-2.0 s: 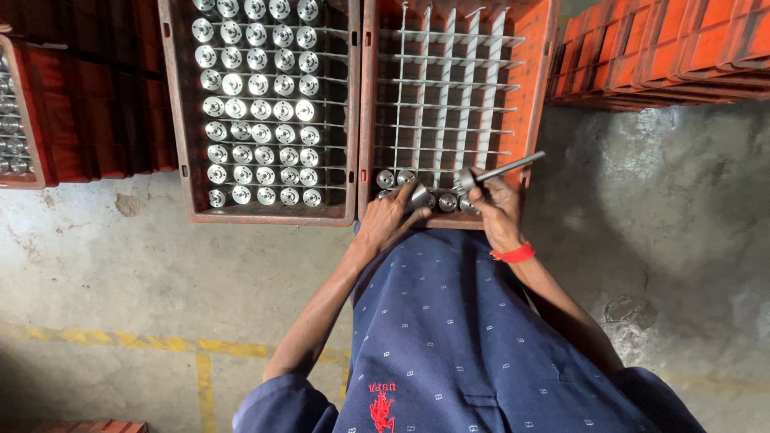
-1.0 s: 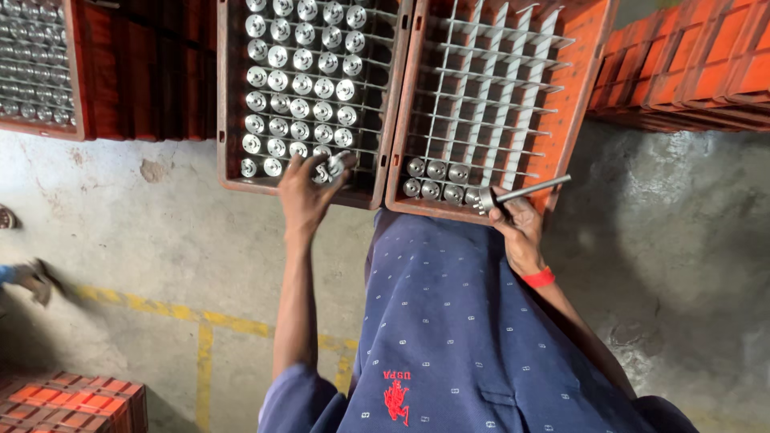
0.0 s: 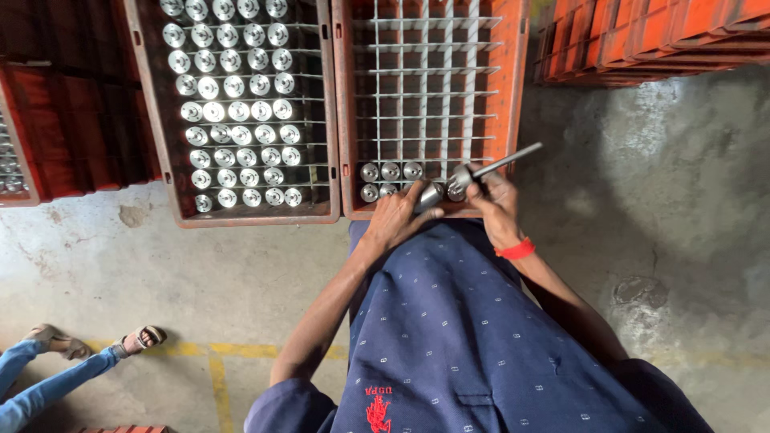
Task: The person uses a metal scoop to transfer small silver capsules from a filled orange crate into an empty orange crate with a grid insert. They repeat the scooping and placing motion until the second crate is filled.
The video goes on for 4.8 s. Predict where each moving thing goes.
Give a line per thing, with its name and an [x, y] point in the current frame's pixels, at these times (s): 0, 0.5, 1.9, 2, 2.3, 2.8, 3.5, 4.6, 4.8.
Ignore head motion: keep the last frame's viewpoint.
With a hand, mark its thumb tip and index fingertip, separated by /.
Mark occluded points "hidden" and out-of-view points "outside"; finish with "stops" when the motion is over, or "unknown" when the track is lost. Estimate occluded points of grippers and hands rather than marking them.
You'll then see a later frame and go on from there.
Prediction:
metal pin gauge with long handle: [488, 168] [507, 176] [463, 184] [468, 181] [541, 154] [520, 173] [466, 175] [550, 166] [542, 178]
silver metal cylinder: [430, 196] [436, 170] stops
silver metal cylinder: [292, 196] [292, 196] [425, 210] [429, 210] [455, 171] stops
silver metal cylinder: [291, 155] [291, 155] [291, 155] [291, 155] [291, 155] [291, 155] [330, 160] [481, 172] [483, 169]
left hand: [441, 214]/[426, 181] [402, 208]/[414, 185] [435, 224]/[431, 200] [438, 226]/[433, 205] [437, 192]/[460, 158] [307, 185]/[293, 160] [364, 168]/[356, 163] [469, 196]/[490, 169] [371, 178]/[371, 152]
right hand: [463, 185]/[466, 162] [480, 190]/[485, 169] [442, 214]/[440, 183] [447, 210]/[444, 181] [504, 167]/[510, 144] [491, 193]/[494, 166] [443, 201]/[444, 177] [517, 177]/[524, 152] [509, 188]/[514, 165]

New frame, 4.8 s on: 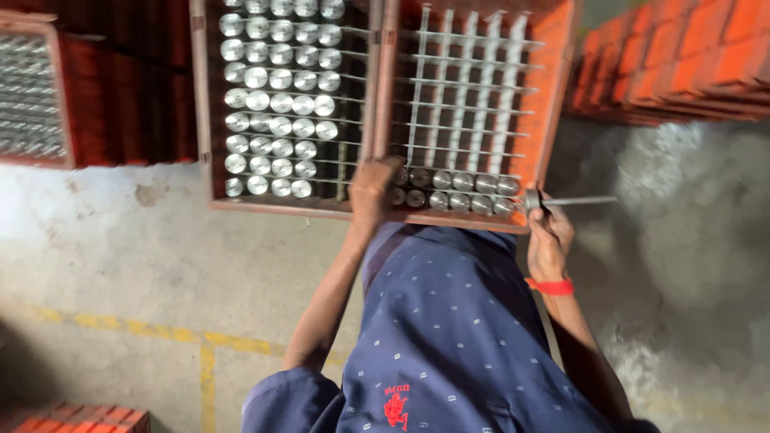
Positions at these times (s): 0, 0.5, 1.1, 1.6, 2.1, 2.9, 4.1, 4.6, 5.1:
metal pin gauge with long handle: [563, 202] [523, 193] [489, 188] [482, 202] [523, 179] [510, 194] [524, 177] [529, 197] [491, 176]
silver metal cylinder: [326, 130] [329, 127] [372, 160] [443, 222] [398, 158] stops
silver metal cylinder: [324, 105] [324, 105] [324, 105] [324, 105] [324, 105] [320, 134] [420, 159] stops
silver metal cylinder: [328, 81] [328, 81] [328, 81] [328, 81] [328, 81] [328, 81] [328, 81] [332, 86] [413, 181]
left hand: [395, 183]/[399, 157] [346, 130]/[320, 107] [402, 161]/[397, 172] [450, 238]/[449, 216] [391, 182]/[403, 157] [328, 153]/[324, 126] [395, 179]/[416, 156] [353, 88]/[326, 71] [434, 186]/[427, 171]
right hand: [529, 208]/[536, 186] [494, 206]/[501, 183] [461, 214]/[466, 185] [459, 230]/[457, 202] [490, 196]/[496, 170] [484, 209]/[487, 187] [491, 193]/[499, 165] [502, 211]/[505, 188] [461, 198]/[463, 172]

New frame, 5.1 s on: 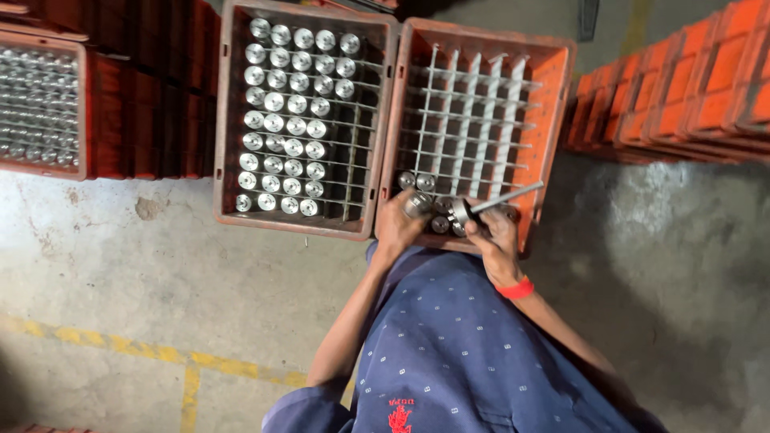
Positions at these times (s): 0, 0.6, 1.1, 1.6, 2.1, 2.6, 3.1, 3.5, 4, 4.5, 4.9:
metal pin gauge with long handle: [491, 203] [511, 206] [521, 220] [515, 223] [483, 201] [481, 215] [532, 207] [522, 222] [516, 225] [488, 208] [499, 208]
silver metal cylinder: [417, 204] [436, 222] [447, 185] stops
silver metal cylinder: [344, 88] [344, 88] [344, 88] [344, 92] [425, 214] [441, 239] [466, 190] stops
silver metal cylinder: [345, 67] [345, 67] [345, 67] [345, 67] [345, 67] [345, 67] [345, 67] [345, 68] [337, 101] [441, 227] [451, 229]
left hand: [436, 211]/[430, 196] [444, 238]/[431, 207] [395, 178]/[404, 160] [359, 89]/[337, 72] [433, 222]/[425, 207] [451, 255]/[442, 234] [450, 213]/[473, 191] [355, 83]/[338, 59] [362, 112]/[335, 89] [439, 238]/[435, 223] [462, 247]/[454, 220]
right hand: [462, 223]/[464, 199] [486, 217]/[488, 197] [494, 231]/[499, 210] [486, 233]/[489, 211] [457, 221]/[459, 197] [461, 237]/[459, 214] [502, 217]/[507, 197] [497, 233]/[502, 212] [489, 233]/[493, 214] [462, 228]/[464, 203] [478, 225]/[475, 204]

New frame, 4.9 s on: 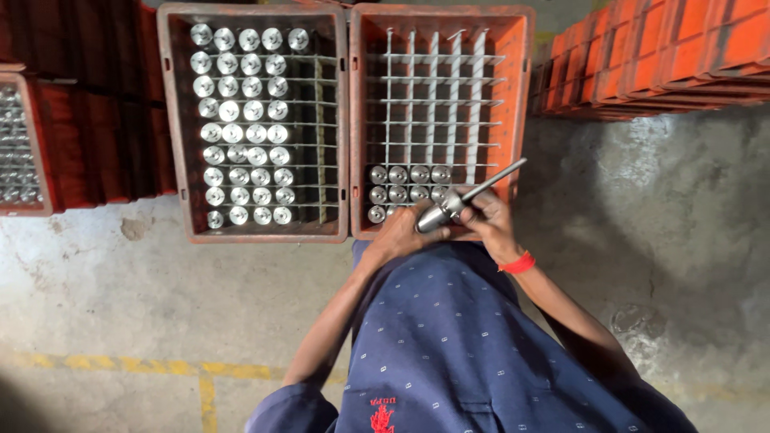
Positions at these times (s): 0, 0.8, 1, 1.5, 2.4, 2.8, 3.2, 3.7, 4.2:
metal pin gauge with long handle: [479, 189] [518, 193] [512, 199] [480, 191] [532, 174] [539, 188] [510, 189] [472, 195] [468, 201]
silver metal cylinder: [432, 218] [464, 175] stops
silver metal cylinder: [298, 40] [298, 40] [303, 41] [342, 139] [449, 196] [486, 174] stops
silver metal cylinder: [285, 195] [285, 195] [285, 195] [285, 195] [285, 195] [285, 195] [289, 193] [289, 189] [427, 217]
left hand: [446, 233]/[435, 206] [327, 90]/[328, 62] [308, 38]/[285, 6] [365, 134]/[369, 133] [450, 207]/[451, 170] [453, 197]/[475, 172] [304, 196]/[282, 176] [298, 185]/[288, 170] [429, 227]/[428, 206]
right hand: [459, 210]/[455, 188] [493, 206]/[496, 187] [486, 212]/[490, 191] [455, 209]/[457, 187] [497, 180]/[505, 160] [507, 198]/[513, 174] [481, 205]/[485, 180] [448, 215]/[450, 193] [441, 224]/[443, 194]

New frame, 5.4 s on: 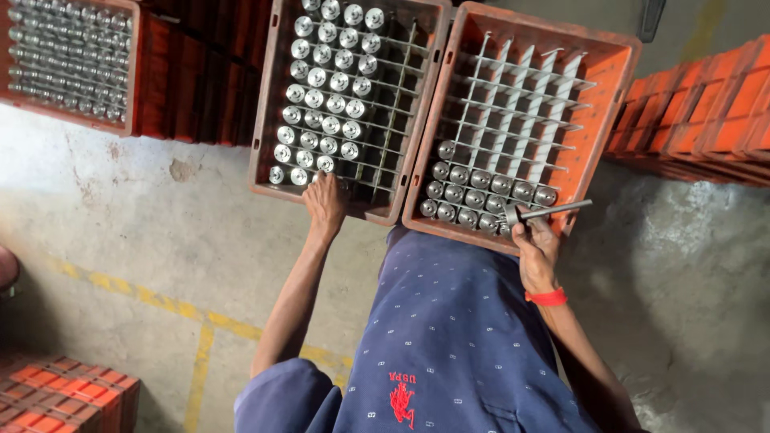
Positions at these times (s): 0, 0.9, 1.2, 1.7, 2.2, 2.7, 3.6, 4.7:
metal pin gauge with long handle: [541, 212] [512, 205] [525, 205] [549, 209] [545, 207] [514, 208] [575, 191] [526, 220]
silver metal cylinder: [337, 183] [467, 215] [465, 220] [465, 155] stops
silver metal cylinder: [349, 150] [349, 150] [349, 150] [349, 150] [348, 151] [365, 146] [480, 161] [485, 160]
silver metal cylinder: [351, 130] [351, 130] [351, 130] [351, 130] [351, 130] [351, 130] [351, 130] [354, 146]
left hand: [346, 184]/[333, 177] [459, 227]/[462, 206] [468, 236]/[458, 204] [429, 178]/[444, 158] [363, 152]/[346, 134] [392, 153]/[383, 153] [462, 182]/[473, 148] [353, 152]/[354, 129]
right hand: [513, 225]/[518, 205] [482, 222]/[491, 195] [501, 206]/[501, 189] [518, 212]/[526, 189] [514, 214]/[520, 192] [488, 220]/[493, 197] [538, 192]/[545, 173] [496, 226]/[504, 206]

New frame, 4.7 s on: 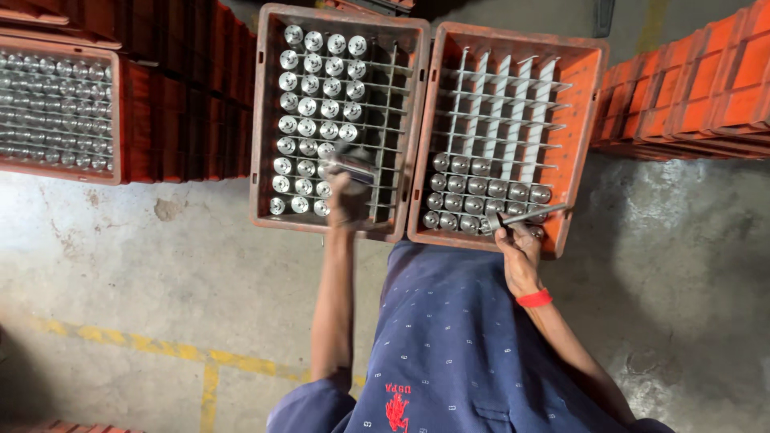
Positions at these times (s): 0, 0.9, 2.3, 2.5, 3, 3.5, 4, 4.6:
metal pin gauge with long handle: [522, 218] [508, 211] [528, 196] [521, 205] [515, 189] [542, 200] [577, 207] [538, 210]
silver metal cylinder: [351, 168] [468, 232] [498, 169] stops
silver metal cylinder: [349, 132] [349, 132] [348, 132] [351, 139] [458, 212] [482, 220] [517, 173] [518, 172]
left hand: [349, 174]/[347, 151] [470, 252]/[469, 233] [360, 129]/[337, 111] [351, 146]/[330, 128] [459, 226]/[454, 205] [493, 235]/[486, 207] [483, 198]/[512, 170] [366, 109]/[343, 94]
right hand: [495, 227]/[499, 208] [486, 234]/[484, 208] [499, 205]/[502, 187] [493, 218]/[496, 198] [487, 215]/[487, 188] [514, 217]/[518, 192] [541, 221]/[550, 189] [509, 221]/[517, 199]

